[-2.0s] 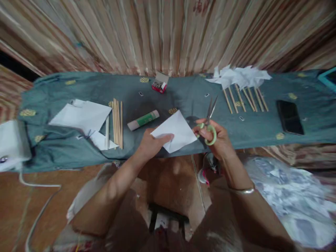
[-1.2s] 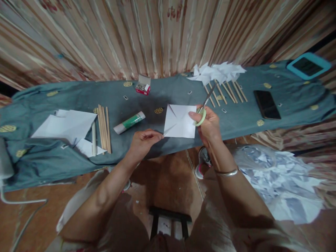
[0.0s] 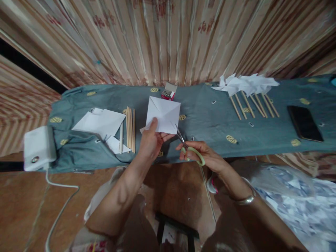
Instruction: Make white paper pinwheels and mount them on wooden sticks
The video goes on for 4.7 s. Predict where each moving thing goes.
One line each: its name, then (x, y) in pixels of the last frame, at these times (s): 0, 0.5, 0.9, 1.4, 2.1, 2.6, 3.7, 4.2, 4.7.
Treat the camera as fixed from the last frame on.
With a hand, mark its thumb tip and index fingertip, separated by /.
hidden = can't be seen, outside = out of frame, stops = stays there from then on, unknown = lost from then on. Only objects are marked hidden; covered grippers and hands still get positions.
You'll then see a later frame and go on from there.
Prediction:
white paper square with diagonal slits: (163, 115) (165, 116) (165, 117) (165, 117) (168, 119) (169, 120) (168, 120) (163, 117) (181, 129)
scissors with light green handles: (185, 145) (184, 145) (183, 145) (182, 145) (183, 145) (183, 145) (182, 145) (185, 147) (214, 129)
left hand: (157, 116)/(163, 115) (160, 117)/(164, 116) (160, 117)/(163, 117) (159, 117)/(163, 117) (163, 119)/(166, 119) (165, 121)/(167, 122) (164, 122)/(167, 120) (158, 117)/(161, 115) (174, 128)/(175, 126)
right hand: (184, 155)/(178, 152) (181, 156)/(179, 152) (180, 157)/(178, 154) (179, 159)/(179, 154) (178, 159)/(178, 152) (179, 159)/(177, 152) (177, 159)/(178, 152) (184, 163)/(181, 157) (208, 135)/(204, 134)

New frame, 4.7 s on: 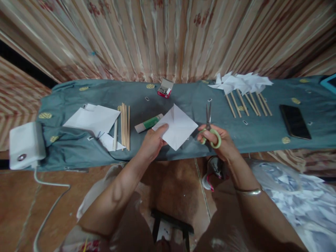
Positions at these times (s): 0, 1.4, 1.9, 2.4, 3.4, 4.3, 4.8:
white paper square with diagonal slits: (176, 127) (168, 115) (162, 114) (166, 116) stops
scissors with light green handles: (208, 126) (192, 131) (184, 142) stops
left hand: (169, 125)/(171, 123) (166, 121)/(170, 118) (161, 120)/(166, 115) (165, 122)/(171, 117) stops
right hand: (202, 132)/(199, 131) (185, 134)/(184, 137) (180, 152)/(180, 154) (179, 154)/(180, 155) (177, 155)/(180, 155) stops

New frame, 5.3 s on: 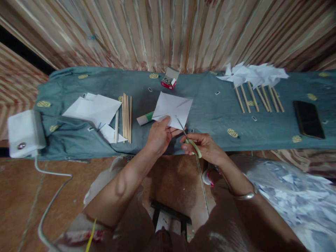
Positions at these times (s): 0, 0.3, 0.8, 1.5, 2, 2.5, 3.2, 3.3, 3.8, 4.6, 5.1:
white paper square with diagonal slits: (173, 111) (172, 111) (172, 112) (173, 113) (173, 112) (170, 110) (182, 118) stops
scissors with light green handles: (187, 137) (187, 137) (187, 135) (187, 135) (186, 135) (215, 131) (207, 118) (207, 118) (206, 115) (215, 117) (215, 117)
green and white glue stick: (150, 116) (150, 116) (150, 116) (150, 116) (150, 116) (150, 116) (150, 116) (150, 116) (154, 112) (186, 117) (219, 114)
white glue stick cap: (142, 120) (142, 120) (142, 120) (142, 120) (142, 120) (142, 120) (142, 120) (142, 120) (143, 119) (169, 132) (170, 126)
left hand: (172, 117)/(176, 114) (171, 116)/(176, 114) (170, 118)/(177, 117) (172, 117)/(177, 116) (172, 117)/(176, 116) (170, 116)/(174, 111) (185, 125)/(189, 126) (188, 131)/(192, 133) (156, 119)/(155, 108) (177, 122)/(177, 130) (175, 119)/(175, 118)
right hand: (180, 150)/(182, 146) (180, 149)/(182, 146) (179, 149)/(182, 145) (179, 148)/(183, 144) (178, 148)/(182, 144) (204, 138)/(206, 131) (210, 123)/(209, 118) (209, 123)/(207, 118) (207, 119)/(206, 114) (180, 124)/(176, 122) (213, 110)/(206, 117)

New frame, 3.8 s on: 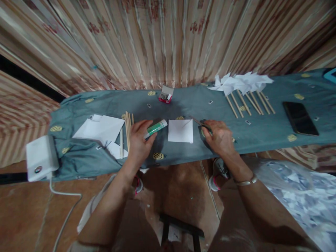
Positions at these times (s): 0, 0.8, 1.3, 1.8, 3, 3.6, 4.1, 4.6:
green and white glue stick: (155, 128) (183, 132) (208, 127) (202, 118) (197, 119) (200, 119) (201, 118) (197, 119)
white glue stick cap: (145, 134) (169, 146) (169, 138) (147, 133) stops
left hand: (157, 134)/(156, 123) (176, 135)/(178, 142) (174, 132)/(175, 130) (176, 139)/(179, 132) (145, 110)/(149, 108) (158, 128)/(155, 117) (170, 130)/(173, 123) (186, 149)/(188, 136)
right hand: (204, 128)/(203, 123) (179, 137)/(175, 135) (207, 123)/(202, 128) (193, 123)/(195, 124) (189, 124)/(193, 124) (192, 124)/(195, 124) (195, 122)/(197, 123) (194, 121)/(195, 124)

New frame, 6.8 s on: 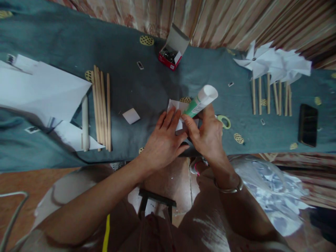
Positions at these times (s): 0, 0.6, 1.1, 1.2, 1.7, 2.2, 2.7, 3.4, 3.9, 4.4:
green and white glue stick: (199, 103) (198, 107) (200, 109) (202, 109) (204, 108) (203, 105) (199, 104) (196, 108) (198, 109) (202, 108)
right hand: (183, 115)/(191, 112) (183, 120)/(188, 113) (186, 122)/(191, 117) (186, 122)/(192, 116) (188, 120)/(195, 114) (187, 116)/(194, 111) (183, 117)/(190, 112) (182, 120)/(186, 113) (183, 122)/(190, 116) (187, 121)/(193, 115)

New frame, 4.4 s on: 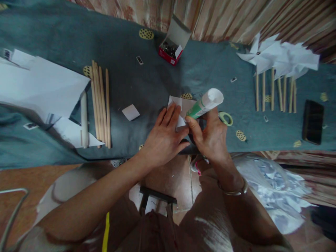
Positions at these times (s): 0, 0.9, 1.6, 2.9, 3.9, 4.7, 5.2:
green and white glue stick: (203, 104) (196, 101) (210, 103) (231, 134) (229, 141) (221, 138) (208, 122)
white glue stick cap: (131, 113) (131, 113) (131, 113) (177, 134) (196, 145) (195, 144) (187, 127)
left hand: (185, 142)/(188, 129) (186, 143)/(189, 128) (186, 142)/(190, 127) (180, 142)/(178, 126) (192, 150)/(192, 133) (193, 147)/(193, 133) (185, 132)/(184, 120)
right hand: (187, 118)/(194, 111) (185, 112)/(189, 106) (194, 114)/(200, 108) (235, 138)/(225, 132) (236, 149)/(224, 139) (221, 145)/(212, 138) (245, 123)/(223, 120)

